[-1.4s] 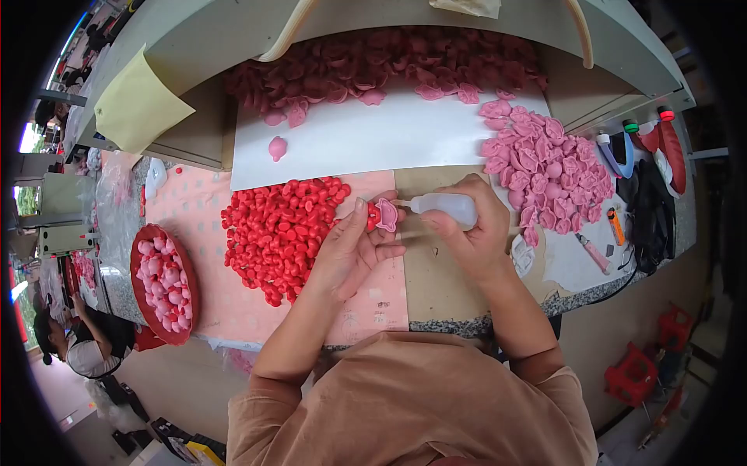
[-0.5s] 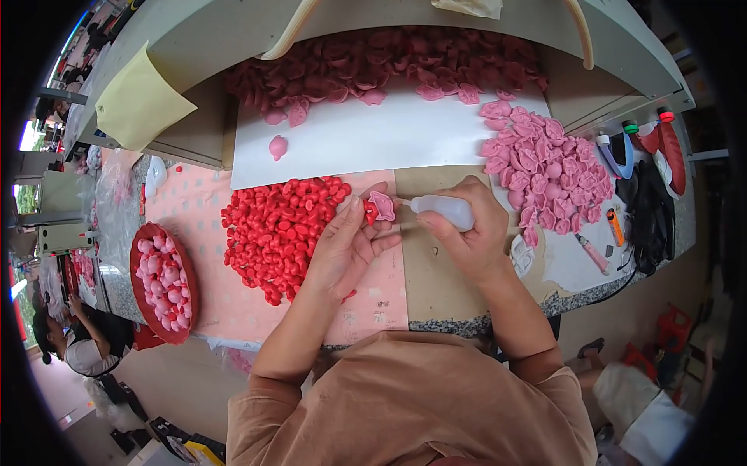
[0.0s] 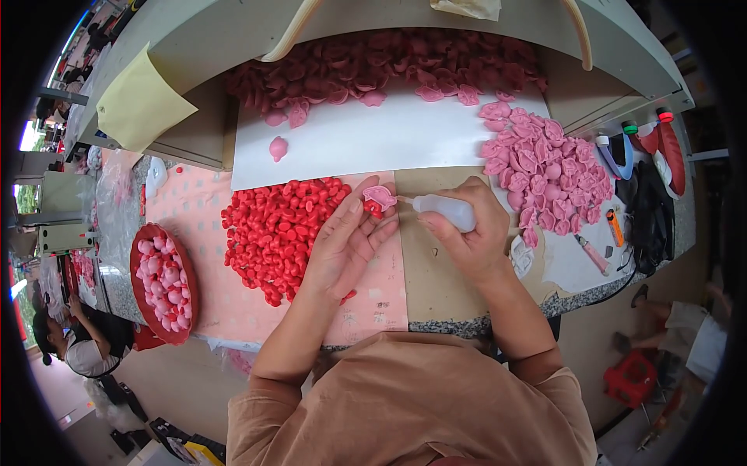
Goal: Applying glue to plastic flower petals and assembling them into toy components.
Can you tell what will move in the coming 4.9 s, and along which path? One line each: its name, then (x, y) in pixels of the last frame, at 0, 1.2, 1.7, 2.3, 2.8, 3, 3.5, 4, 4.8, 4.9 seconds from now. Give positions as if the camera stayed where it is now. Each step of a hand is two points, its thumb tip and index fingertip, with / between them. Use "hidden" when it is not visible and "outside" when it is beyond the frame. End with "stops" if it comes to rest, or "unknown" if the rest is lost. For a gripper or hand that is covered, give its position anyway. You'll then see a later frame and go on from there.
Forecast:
translucent glue bottle: hidden (447, 208) (447, 209) (442, 215) (442, 217) (445, 210) (439, 217) (532, 173) (465, 201) (462, 200)

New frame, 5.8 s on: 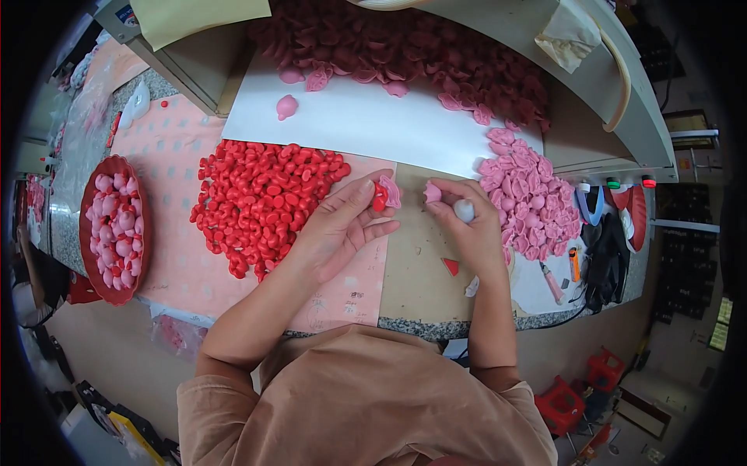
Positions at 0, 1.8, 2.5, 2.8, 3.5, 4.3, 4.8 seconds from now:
translucent glue bottle: (463, 210) (442, 221) (432, 232) (431, 234) (446, 227) (446, 226) (440, 229)
pink shell with red feet: (386, 193) (397, 212) (393, 218) (395, 218) (409, 229) (402, 222) (399, 224)
pink plastic half shell: (432, 193) (408, 212) (402, 220) (403, 220) (420, 225) (408, 213) (403, 214)
left hand: (361, 182)/(385, 176) (389, 215)/(391, 201) (397, 228)/(398, 212) (394, 226)/(396, 212) (388, 225)/(392, 222) (388, 225)/(395, 206) (387, 227)/(392, 211)
right hand: (433, 207)/(436, 185) (403, 226)/(404, 202) (397, 236)/(406, 206) (396, 236)/(403, 204) (426, 233)/(403, 214) (412, 229)/(404, 205) (410, 232)/(401, 209)

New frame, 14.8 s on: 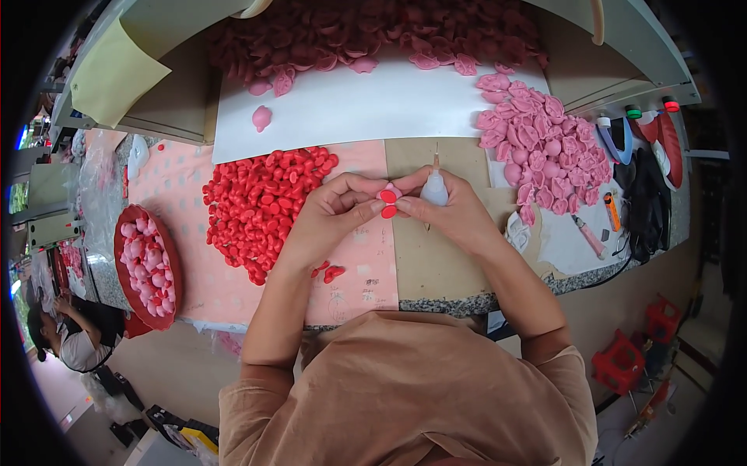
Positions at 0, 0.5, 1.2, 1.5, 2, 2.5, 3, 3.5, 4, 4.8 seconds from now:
translucent glue bottle: (434, 189) (431, 192) (437, 184) (436, 189) (431, 198) (426, 200) (421, 199) (417, 194) (423, 192) (432, 186)
pink shell with red feet: (389, 199) (389, 203) (393, 188) (391, 188) (390, 189) (390, 191) (387, 190) (386, 186) (383, 182) (379, 180)
left hand: (379, 204)/(382, 188) (377, 210)/(382, 194) (394, 207)/(392, 173) (392, 205)/(389, 171) (387, 203)/(391, 172) (385, 206)/(393, 175) (384, 204)/(390, 173) (381, 200)/(386, 168) (382, 198)/(380, 170) (383, 198)/(375, 167)
right hand: (403, 202)/(398, 188) (400, 207)/(399, 192) (404, 193)/(404, 178) (404, 196)/(405, 177) (404, 199)/(403, 175) (400, 199)/(403, 177) (398, 197)/(401, 177) (396, 195)/(399, 176) (397, 192)/(395, 168) (400, 190)/(387, 165)

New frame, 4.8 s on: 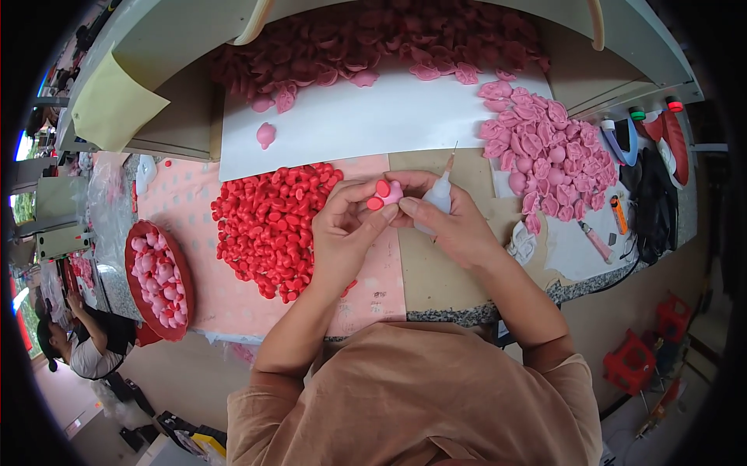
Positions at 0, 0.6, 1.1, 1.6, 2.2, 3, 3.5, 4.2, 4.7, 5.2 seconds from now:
translucent glue bottle: (437, 199) (438, 211) (437, 222) (440, 220) (434, 216) (444, 199) stops
pink shell with red feet: (384, 195) (389, 199) (389, 211) (393, 204) (402, 204) (396, 202) (398, 200) (400, 208) stops
pink plastic half shell: (393, 192) (397, 200) (398, 212) (397, 206) (396, 204) (392, 200) (396, 195) (399, 203) stops
left hand: (389, 211)/(380, 181) (387, 213)/(383, 185) (390, 227)/(384, 196) (382, 215)/(386, 191) (384, 209)/(391, 190) (372, 196)/(385, 184) (381, 207)/(386, 178) (390, 215)/(393, 190) stops
right hand: (405, 204)/(391, 179) (405, 219)/(400, 183) (405, 228)/(401, 192) (404, 226)/(404, 190) (401, 222)/(403, 188) (415, 201)/(401, 189) (413, 200)/(403, 189) (414, 210)/(405, 198) stops

